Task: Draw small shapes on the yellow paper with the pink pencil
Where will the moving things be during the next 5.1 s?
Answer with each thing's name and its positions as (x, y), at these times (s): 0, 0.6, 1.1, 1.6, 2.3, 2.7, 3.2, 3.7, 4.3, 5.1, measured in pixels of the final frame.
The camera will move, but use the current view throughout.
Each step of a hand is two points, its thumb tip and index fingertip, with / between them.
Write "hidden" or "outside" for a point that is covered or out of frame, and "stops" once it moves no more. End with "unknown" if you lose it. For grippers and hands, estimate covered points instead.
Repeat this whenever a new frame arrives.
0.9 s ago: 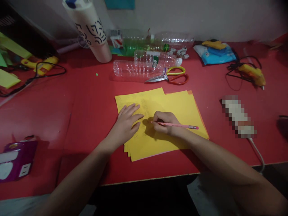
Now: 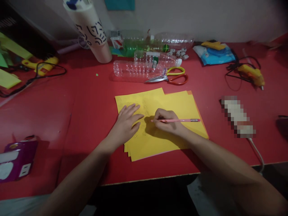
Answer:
left hand: (138, 121)/(144, 118) (140, 121)/(143, 110) (141, 125)/(144, 114) (141, 126)/(145, 119) stops
right hand: (154, 121)/(158, 122) (154, 116)/(157, 116) (154, 124)/(158, 125) (153, 125)/(157, 127) (153, 123)/(157, 125) (154, 121)/(157, 123) (154, 121)/(158, 123) (156, 123)/(160, 124) stops

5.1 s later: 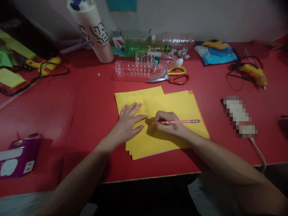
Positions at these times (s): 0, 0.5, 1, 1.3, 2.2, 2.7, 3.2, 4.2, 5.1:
pink pencil: (176, 122) (174, 122) (174, 123) (174, 122) (174, 122) (176, 122) (178, 122) (177, 125) (182, 116)
right hand: (156, 124)/(159, 125) (154, 124)/(157, 125) (154, 123)/(157, 125) (155, 123)/(157, 124) (154, 123)/(157, 125) (156, 122)/(159, 124) (158, 121)/(161, 123) (156, 124)/(159, 126) (157, 114)/(160, 119)

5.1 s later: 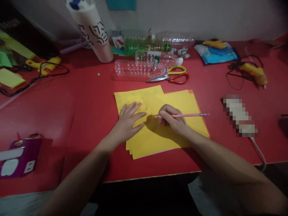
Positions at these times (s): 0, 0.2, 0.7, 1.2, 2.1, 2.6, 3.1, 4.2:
pink pencil: (182, 115) (179, 124) (175, 123) (174, 122) (174, 122) (176, 122) (177, 122) (174, 123)
right hand: (158, 114)/(160, 119) (156, 121)/(158, 121) (153, 125)/(156, 127) (153, 125)/(156, 127) (153, 122)/(157, 124) (155, 123)/(159, 124) (156, 124)/(159, 125) (153, 125)/(156, 126)

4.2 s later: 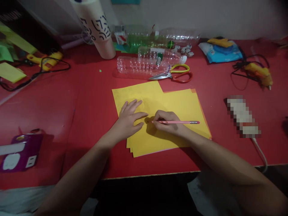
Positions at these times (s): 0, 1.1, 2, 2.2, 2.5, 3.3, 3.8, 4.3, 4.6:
pink pencil: (176, 122) (176, 123) (179, 122) (179, 123) (178, 125) (176, 127) (181, 112) (164, 119) (169, 121)
yellow paper sheet with pencil doodles: (143, 113) (143, 113) (143, 113) (143, 113) (143, 113) (143, 113) (143, 113) (142, 115) (139, 124)
left hand: (141, 122)/(147, 116) (141, 122)/(147, 116) (141, 122)/(147, 116) (141, 122)/(147, 116) (141, 122)/(147, 117) (142, 122)/(147, 117) (145, 126)/(146, 112) (131, 108)/(129, 94) (138, 115)/(134, 99)
right hand: (154, 123)/(157, 124) (154, 122)/(159, 124) (158, 121)/(162, 122) (157, 122)/(161, 124) (155, 124)/(159, 126) (154, 126)/(157, 128) (166, 101)/(163, 100) (153, 118)/(152, 105) (155, 117)/(152, 111)

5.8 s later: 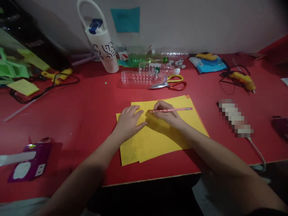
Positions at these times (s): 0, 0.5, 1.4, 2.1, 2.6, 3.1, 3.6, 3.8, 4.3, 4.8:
pink pencil: (171, 110) (177, 107) (173, 113) (171, 113) (171, 112) (171, 111) (171, 112) (172, 112) stops

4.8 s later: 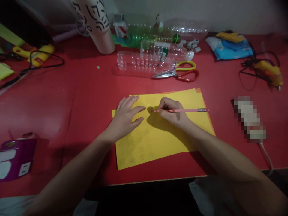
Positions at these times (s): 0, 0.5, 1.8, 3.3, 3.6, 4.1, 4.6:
pink pencil: (181, 110) (178, 111) (178, 113) (178, 115) (177, 116) (180, 111) (181, 113)

